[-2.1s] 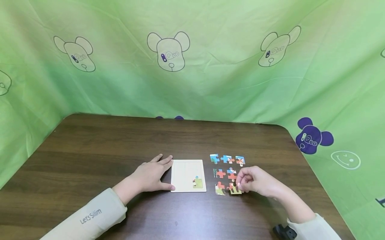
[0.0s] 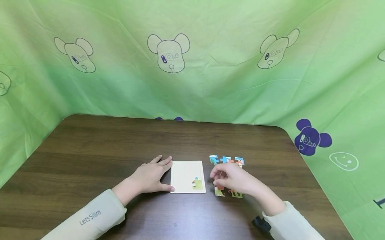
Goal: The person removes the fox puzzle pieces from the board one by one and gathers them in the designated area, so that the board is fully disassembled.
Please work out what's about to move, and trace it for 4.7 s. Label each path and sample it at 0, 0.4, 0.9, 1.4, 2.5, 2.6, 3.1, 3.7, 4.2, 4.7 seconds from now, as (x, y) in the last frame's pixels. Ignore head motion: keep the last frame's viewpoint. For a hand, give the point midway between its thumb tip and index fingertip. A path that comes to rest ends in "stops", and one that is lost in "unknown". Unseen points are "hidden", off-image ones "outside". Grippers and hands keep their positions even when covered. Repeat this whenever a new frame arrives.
yellow-green corner puzzle piece with blue tab: (197, 184) (197, 184) (197, 183) (197, 183) (198, 185) (198, 184) (203, 182) (216, 181) (234, 180) (246, 184)
right hand: (224, 181) (212, 182) (210, 181) (209, 182) (210, 179) (211, 179) (216, 178) (227, 176) (245, 175) (256, 179)

